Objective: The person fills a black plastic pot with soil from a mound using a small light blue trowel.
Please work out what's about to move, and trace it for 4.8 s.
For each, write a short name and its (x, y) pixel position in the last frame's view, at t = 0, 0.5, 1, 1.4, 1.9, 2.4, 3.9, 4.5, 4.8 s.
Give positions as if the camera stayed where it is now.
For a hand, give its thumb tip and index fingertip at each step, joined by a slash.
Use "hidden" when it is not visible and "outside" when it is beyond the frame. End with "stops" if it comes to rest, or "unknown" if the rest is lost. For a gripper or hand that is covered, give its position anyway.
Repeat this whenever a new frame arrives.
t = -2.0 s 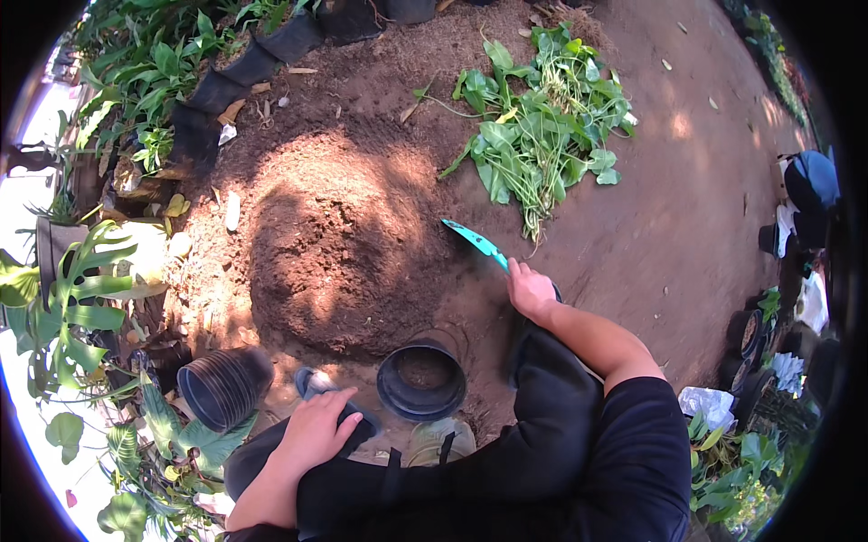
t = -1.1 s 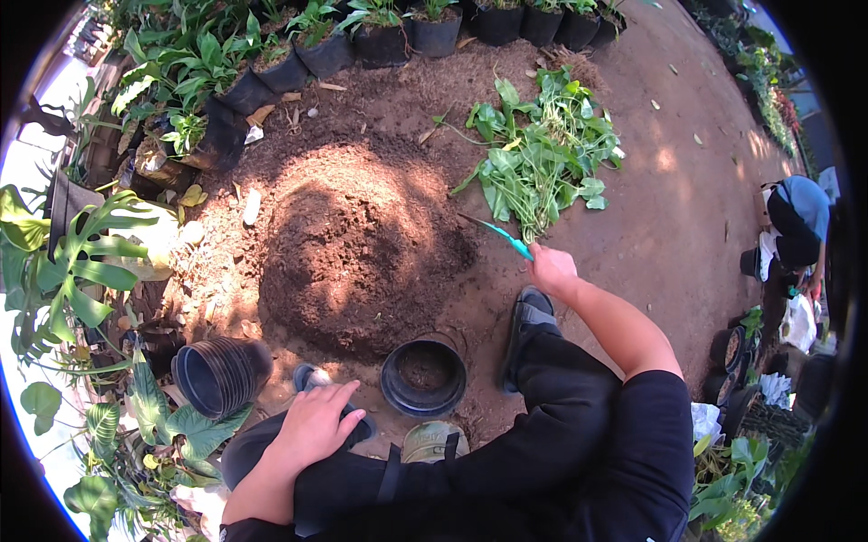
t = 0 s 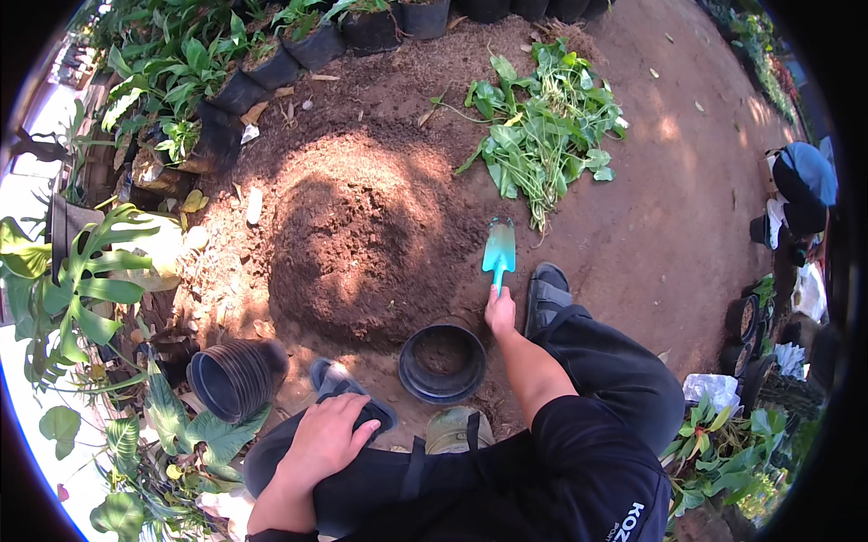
light blue trowel: (499, 255) (490, 239) (489, 232) (486, 230) (477, 230) (475, 229) (453, 331) (479, 354) (479, 362)
left hand: (376, 425)/(365, 399) (375, 422)/(365, 399) (378, 425)/(366, 399) (380, 422)/(367, 395) (382, 421)/(371, 392) (382, 424)/(369, 392) (365, 439)/(352, 407) (378, 410)/(366, 381) (383, 412)/(372, 383)
right hand: (494, 286)/(498, 295) (486, 269)/(491, 278) (488, 261)/(493, 269) (487, 257)/(492, 267) (480, 258)/(487, 266) (477, 257)/(480, 272) (484, 353)/(500, 364) (512, 374)/(530, 378) (509, 376)/(530, 380)

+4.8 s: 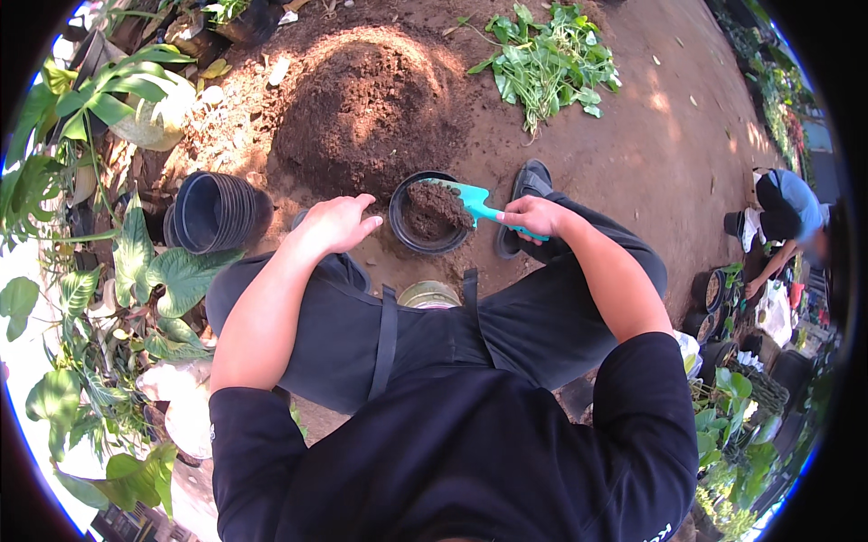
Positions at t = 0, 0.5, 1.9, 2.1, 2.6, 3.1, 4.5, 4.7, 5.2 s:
light blue trowel: (471, 201) (467, 213) (506, 100) (492, 111) (506, 138) (489, 124) (476, 148) (471, 149) (474, 136)
right hand: (498, 216)/(516, 231) (487, 225)/(502, 234) (516, 127)/(521, 127) (513, 138)/(512, 131) (511, 163)/(518, 157) (507, 147)/(507, 148) (473, 175)/(475, 182) (462, 177)/(462, 187) (476, 158)/(469, 169)

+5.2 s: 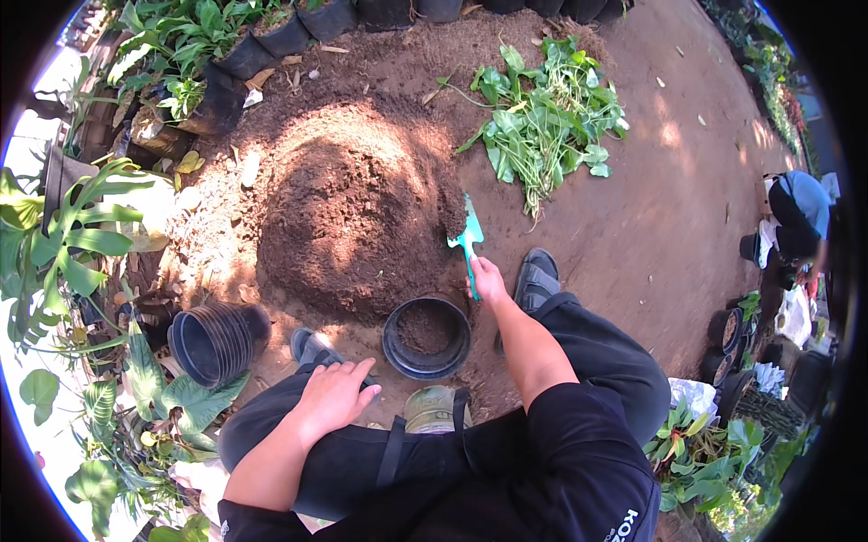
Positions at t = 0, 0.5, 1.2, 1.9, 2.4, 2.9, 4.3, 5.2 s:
light blue trowel: (469, 229) (464, 227) (465, 323) (469, 320) (444, 360) (514, 268) (491, 253) (478, 237)
black plastic pot: (426, 337) (426, 337) (426, 337) (426, 337) (426, 337) (427, 324) (245, 285) (252, 282)
left hand: (376, 390)/(368, 361) (374, 387)/(365, 355) (358, 377)/(350, 346) (363, 370)/(352, 344) (373, 362)/(361, 344) (393, 332)/(394, 325) (216, 340)/(221, 337) (219, 341)/(224, 339)
right hand: (472, 255)/(467, 267) (484, 254)/(489, 269) (499, 337)/(513, 342) (505, 334)/(517, 324) (475, 379)/(493, 379) (521, 301)/(527, 310) (483, 295)/(490, 294) (475, 276)/(480, 276)

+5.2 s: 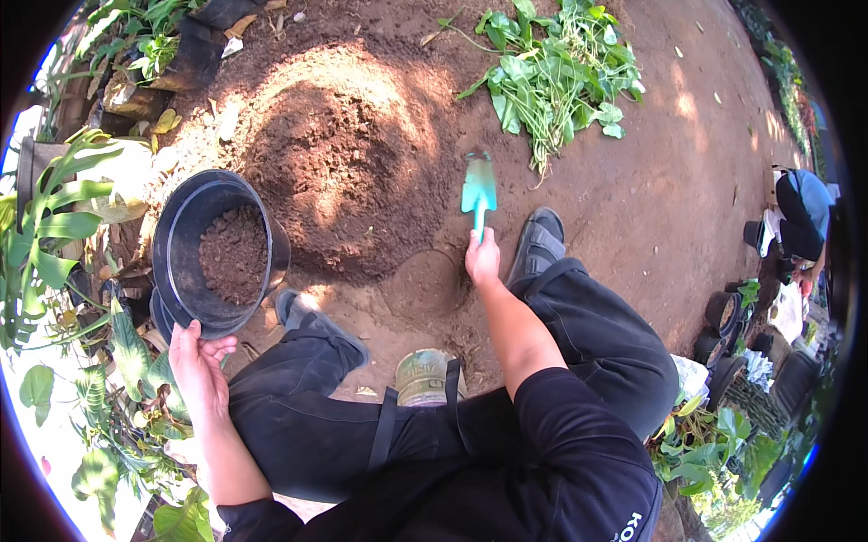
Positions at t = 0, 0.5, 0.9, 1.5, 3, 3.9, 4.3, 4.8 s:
light blue trowel: (479, 191) (453, 205) (462, 195) (318, 225) (440, 256) (439, 234) (451, 229) (466, 216)
black plastic pot: (220, 253) (221, 261) (230, 268) (253, 295) (251, 289) (262, 286) (260, 287) (254, 291)
left hand: (192, 321)/(197, 316) (197, 328)/(202, 317) (213, 325)/(221, 309) (237, 330)/(235, 296) (217, 350)/(223, 329) (222, 348)/(230, 330) (225, 346)/(234, 327) (232, 336)/(238, 311)
right hand: (474, 233)/(479, 233) (442, 243)/(444, 246) (457, 238)/(454, 242) (384, 291)/(390, 266) (414, 286)/(419, 288) (412, 266)/(415, 266) (432, 264)/(433, 265) (456, 260)/(455, 260)

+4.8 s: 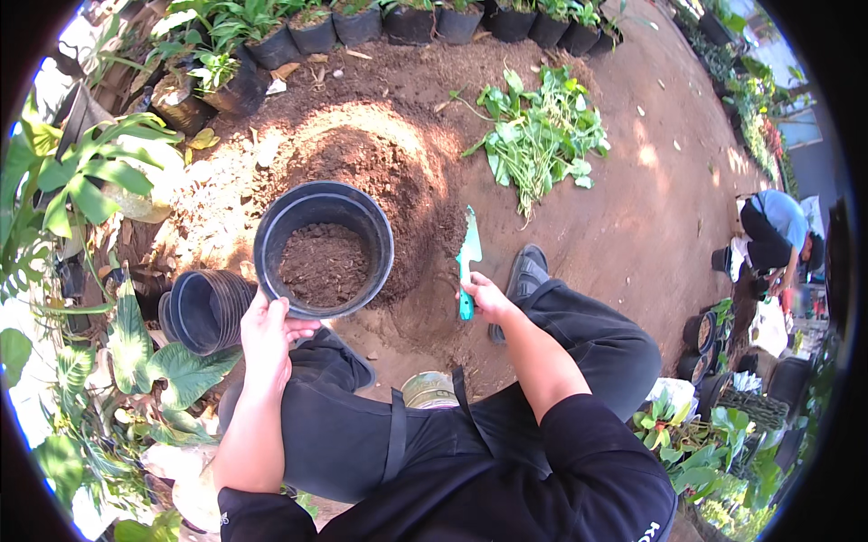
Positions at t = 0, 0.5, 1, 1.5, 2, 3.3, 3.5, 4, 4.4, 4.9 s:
light blue trowel: (469, 245) (463, 203) (470, 245) (537, 206) (518, 195) (471, 160) (466, 161) (473, 162) (484, 166) (504, 304)
black plastic pot: (324, 251) (359, 276) (386, 284) (454, 307) (444, 315) stops
left hand: (282, 300)/(290, 282) (318, 302)/(325, 280) (345, 306)/(348, 279) (412, 314)/(417, 294) (405, 305)/(384, 291) (376, 304)/(366, 276) (376, 305)/(369, 276) (375, 311)/(367, 281) (370, 311)/(363, 280) (362, 313)/(356, 286)
right hand: (461, 281)/(460, 283) (484, 272)/(483, 272) (526, 290)/(530, 273) (565, 263)/(568, 259) (537, 234)/(546, 230) (482, 183)/(486, 183) (476, 183)/(481, 183) (488, 184)/(491, 189) (513, 188)/(513, 196) (539, 301)/(549, 312)

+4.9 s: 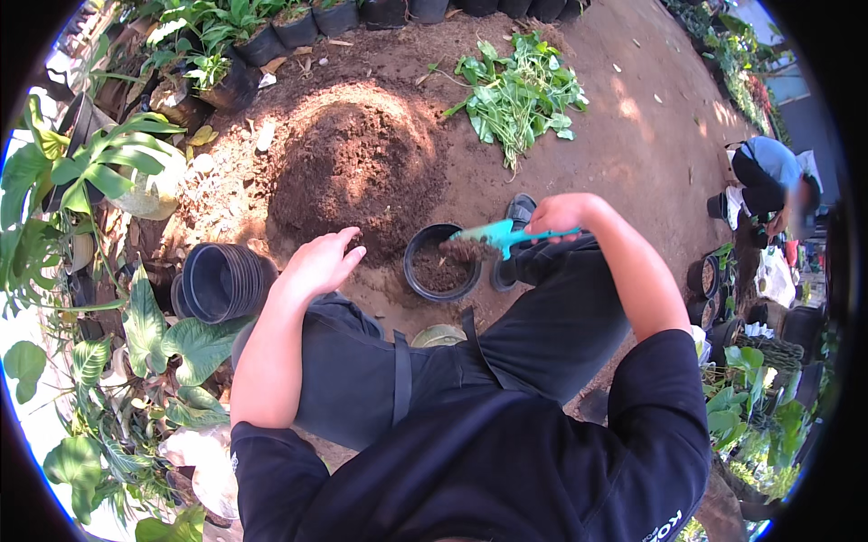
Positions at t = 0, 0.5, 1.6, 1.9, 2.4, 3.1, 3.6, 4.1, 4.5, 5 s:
light blue trowel: (494, 237) (480, 268) (447, 258) (440, 262) (435, 272) (444, 259) (441, 258) (442, 260) (434, 264) (417, 272)
left hand: (361, 251)/(353, 230) (385, 270)/(375, 255) (414, 292)/(405, 289) (413, 291)/(403, 289) (414, 293)/(405, 288) (414, 294)/(401, 284) (415, 292)/(407, 288) (401, 283)/(389, 279) (433, 279)/(429, 287) (423, 300)/(425, 306)
right hand: (526, 230)/(538, 240) (514, 268)/(521, 280) (460, 272)/(472, 293) (455, 275)/(469, 294) (446, 287)/(457, 294) (457, 270)/(468, 287) (465, 284)/(467, 291) (462, 280)/(466, 289) (450, 286)/(449, 297) (546, 238)/(545, 230)

